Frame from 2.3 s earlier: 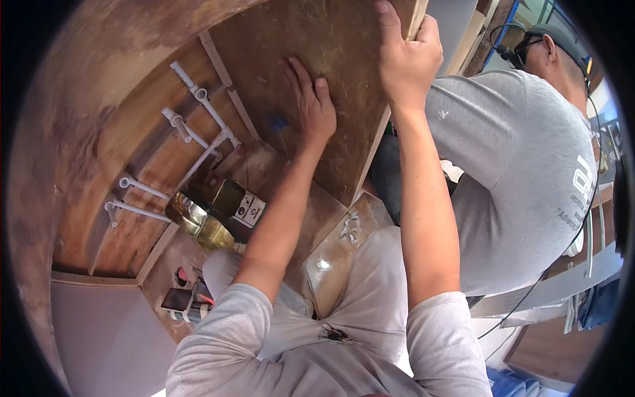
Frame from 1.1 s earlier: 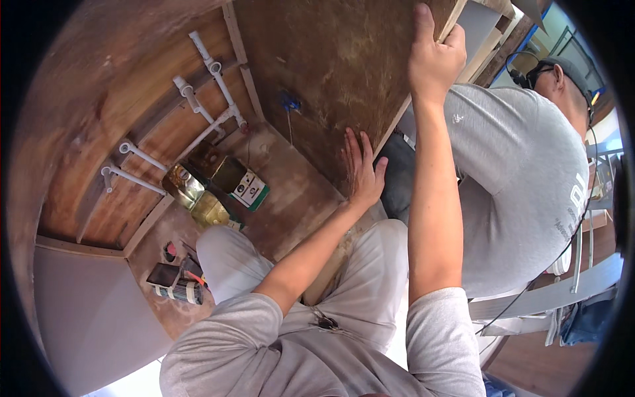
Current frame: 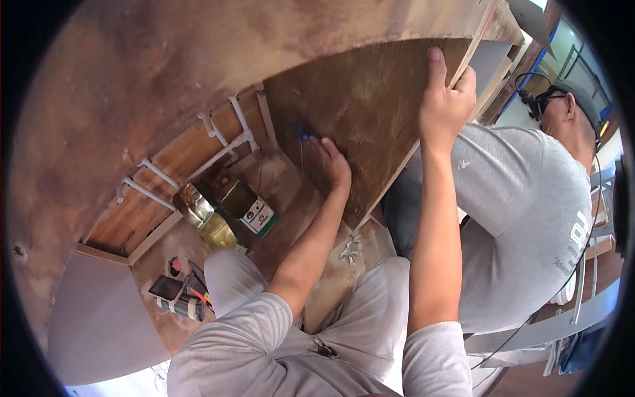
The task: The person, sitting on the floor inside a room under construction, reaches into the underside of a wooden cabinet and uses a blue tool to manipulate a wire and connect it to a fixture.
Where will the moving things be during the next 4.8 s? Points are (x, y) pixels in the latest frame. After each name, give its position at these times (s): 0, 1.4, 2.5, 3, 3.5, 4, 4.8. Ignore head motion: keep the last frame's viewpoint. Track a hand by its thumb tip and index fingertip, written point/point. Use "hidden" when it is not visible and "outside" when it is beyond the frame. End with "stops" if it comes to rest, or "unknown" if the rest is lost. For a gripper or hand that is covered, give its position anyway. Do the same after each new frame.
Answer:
left hand: (326, 136)/(310, 136) (304, 54)/(288, 49) outside (351, 18)/(335, 5) (366, 93)/(350, 54) (383, 113)/(378, 76) (379, 110)/(376, 81)
right hand: (430, 48)/(443, 65) (434, 44)/(440, 64) (442, 40)/(441, 59) (427, 45)/(437, 64) (432, 47)/(441, 65) (443, 48)/(451, 67) (439, 46)/(453, 68)

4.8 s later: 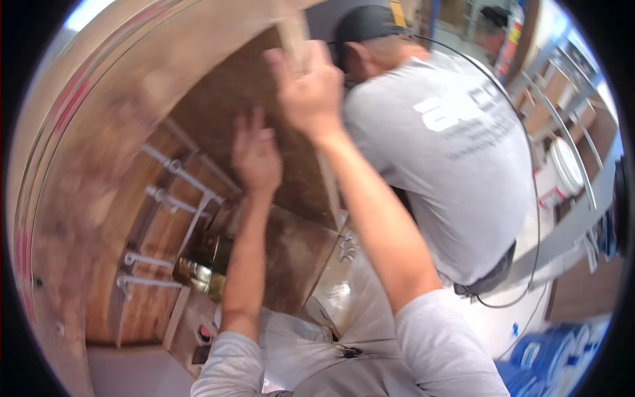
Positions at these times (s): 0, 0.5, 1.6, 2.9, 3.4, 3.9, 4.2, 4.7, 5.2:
left hand: (271, 127)/(258, 105) (252, 68)/(226, 63) (279, 246)/(279, 254) (263, 255)/(266, 254) (267, 260)/(270, 254) (281, 259)/(282, 254) (292, 275)/(286, 274) stops
right hand: (266, 52)/(300, 56) (301, 71)/(334, 65) (376, 46)/(388, 46) (351, 44)/(362, 46) (349, 43)/(363, 47) (360, 40)/(365, 44) (355, 39)/(365, 48) (356, 40)/(362, 46) (360, 34)/(372, 41)

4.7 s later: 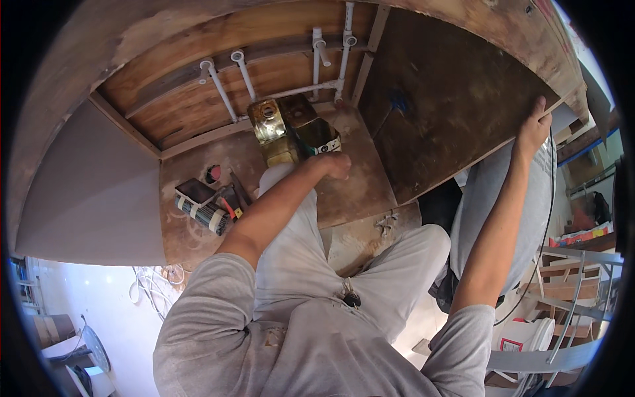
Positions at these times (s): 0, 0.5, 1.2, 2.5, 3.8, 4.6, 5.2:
left hand: (347, 175)/(341, 172) (346, 175)/(343, 171) (344, 171)/(338, 171) (346, 169)/(337, 167) (367, 153)/(357, 152) (237, 213)/(242, 217) (322, 147)/(319, 154)
right hand: (540, 95)/(535, 100) (539, 95)/(537, 103) (536, 90)/(532, 99) (532, 90)/(528, 94) (538, 94)/(536, 96) (539, 97)/(535, 104) (539, 114)/(562, 121)

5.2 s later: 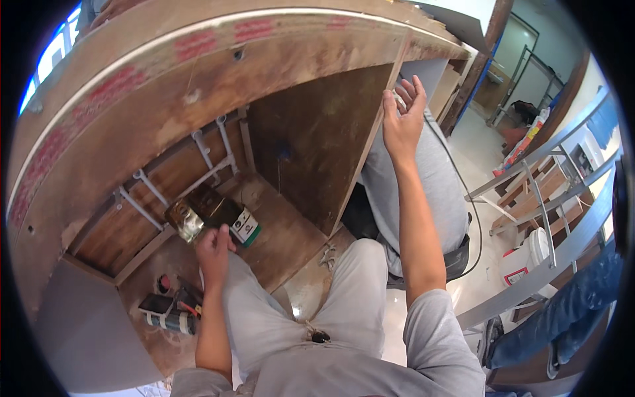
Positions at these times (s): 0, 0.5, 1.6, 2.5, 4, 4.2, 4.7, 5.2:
left hand: (226, 227)/(228, 233) (185, 209)/(178, 181) (65, 232)/(100, 204) (32, 221)/(53, 158) (298, 154)/(289, 163) (318, 119)/(302, 115) (313, 96)/(293, 90) (337, 143)/(329, 131)
right hand: (386, 90)/(416, 77) (398, 68)/(412, 61) (356, 70)/(356, 64) (368, 53)/(368, 50) (372, 54)/(371, 49) (380, 59)/(379, 54) (378, 61)/(380, 57) (374, 60)/(376, 56)

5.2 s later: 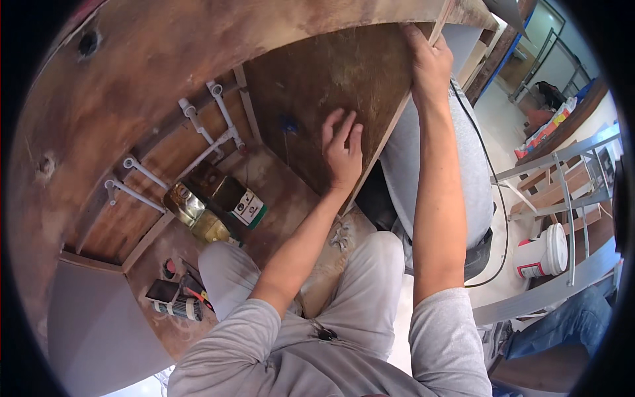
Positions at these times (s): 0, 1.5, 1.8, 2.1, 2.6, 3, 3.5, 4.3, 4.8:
left hand: (355, 121)/(345, 105) (371, 102)/(370, 97) (369, 108)/(365, 107) (340, 119)/(325, 103) (379, 82)/(347, 53) (370, 90)/(348, 63) (365, 89)/(352, 65) (369, 85)/(363, 65) (355, 75)/(350, 65)

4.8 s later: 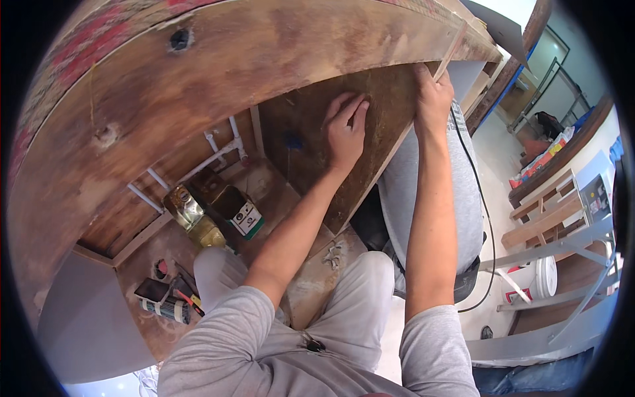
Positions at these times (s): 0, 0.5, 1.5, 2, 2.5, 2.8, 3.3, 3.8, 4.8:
left hand: (364, 103)/(360, 93) (366, 95)/(364, 90) (361, 93)/(354, 100) (371, 117)/(367, 117) (366, 97)/(362, 90) (364, 91)/(360, 86) (367, 96)/(364, 88) (331, 77)/(328, 79) (379, 127)/(374, 125)

